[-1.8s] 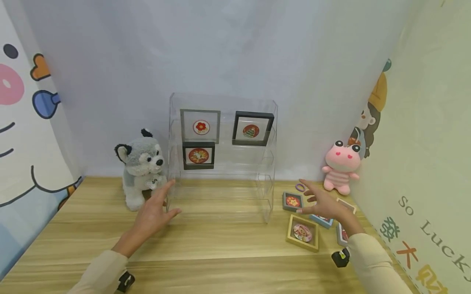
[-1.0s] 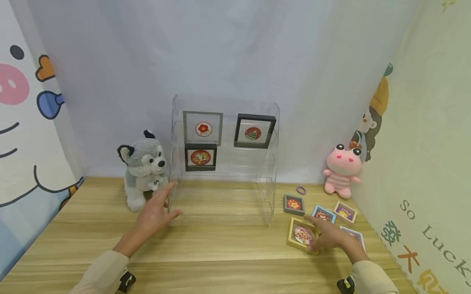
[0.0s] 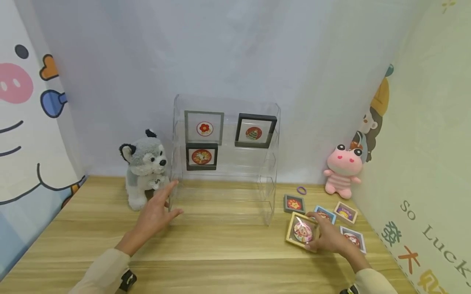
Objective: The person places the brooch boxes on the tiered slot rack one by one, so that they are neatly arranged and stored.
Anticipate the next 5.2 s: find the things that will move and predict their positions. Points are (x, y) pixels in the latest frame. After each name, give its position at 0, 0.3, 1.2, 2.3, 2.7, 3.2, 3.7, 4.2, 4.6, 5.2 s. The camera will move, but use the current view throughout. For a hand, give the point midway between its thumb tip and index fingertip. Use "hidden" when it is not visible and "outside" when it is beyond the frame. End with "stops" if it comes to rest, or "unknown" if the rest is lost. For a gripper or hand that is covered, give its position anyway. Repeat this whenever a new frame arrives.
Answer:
yellow brooch box: (302, 231) (302, 232) (306, 204) (259, 148) (248, 146) (247, 152) (247, 157) (249, 159) stops
right hand: (298, 226) (299, 223) (305, 195) (262, 142) (251, 140) (249, 146) (248, 149) (251, 150) (255, 151) (282, 150)

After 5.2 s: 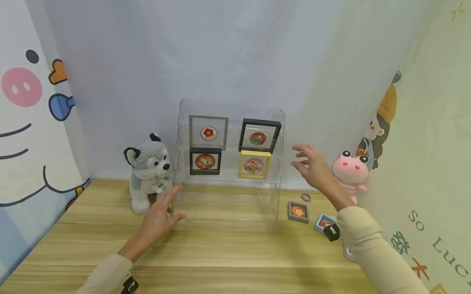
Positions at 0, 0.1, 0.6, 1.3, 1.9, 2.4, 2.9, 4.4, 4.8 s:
light blue brooch box: (326, 225) (326, 225) (326, 225) (326, 226) (326, 224) (327, 224) (327, 223) (309, 191) (285, 184)
right hand: (286, 156) (293, 160) (313, 205) (320, 219) (320, 219) (319, 219) (320, 219) (307, 187) (283, 180)

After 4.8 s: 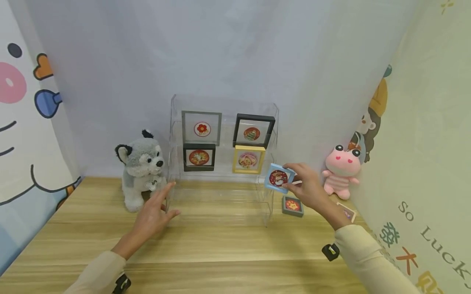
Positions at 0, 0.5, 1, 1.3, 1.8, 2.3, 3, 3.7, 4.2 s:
light blue brooch box: (279, 178) (250, 175) (225, 178) (212, 180) (202, 184) (199, 186) stops
right hand: (277, 175) (248, 172) (225, 174) (213, 175) (203, 179) (200, 182) (201, 182) (248, 162) (286, 168)

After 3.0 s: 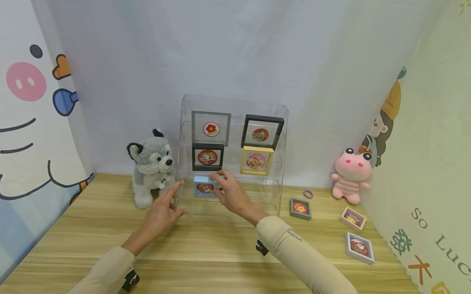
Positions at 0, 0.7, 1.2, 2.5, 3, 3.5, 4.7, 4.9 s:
small gray brooch box: (300, 208) (300, 208) (300, 208) (300, 208) (300, 208) (302, 208) (310, 193) (312, 183)
right hand: (209, 182) (256, 163) (294, 170) (294, 204) (293, 204) (294, 205) (305, 189) (308, 180)

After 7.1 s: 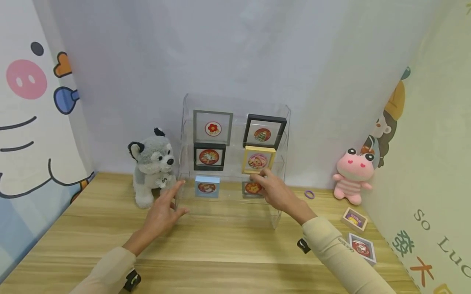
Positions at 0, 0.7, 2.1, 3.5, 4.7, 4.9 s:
pale pink brooch box: (355, 219) (355, 219) (355, 219) (349, 215) (308, 179) (277, 186)
right hand: (251, 183) (256, 181) (334, 200) (340, 210) (307, 178) (279, 182)

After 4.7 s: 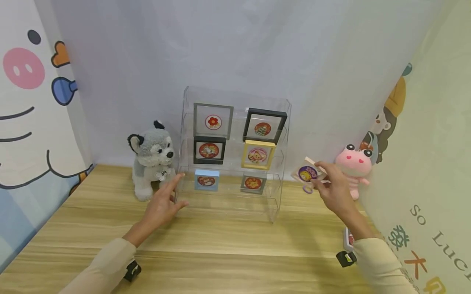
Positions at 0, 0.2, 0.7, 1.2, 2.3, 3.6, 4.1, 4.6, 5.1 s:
pale pink brooch box: (308, 173) (278, 179) (218, 198) (206, 205) stops
lavender brooch box: (349, 239) (349, 239) (349, 239) (349, 239) (349, 239) (350, 236) (331, 227) (278, 196) (247, 193)
right hand: (306, 172) (278, 177) (219, 193) (207, 200) (296, 181) (336, 224) (321, 215) (272, 190) (242, 192)

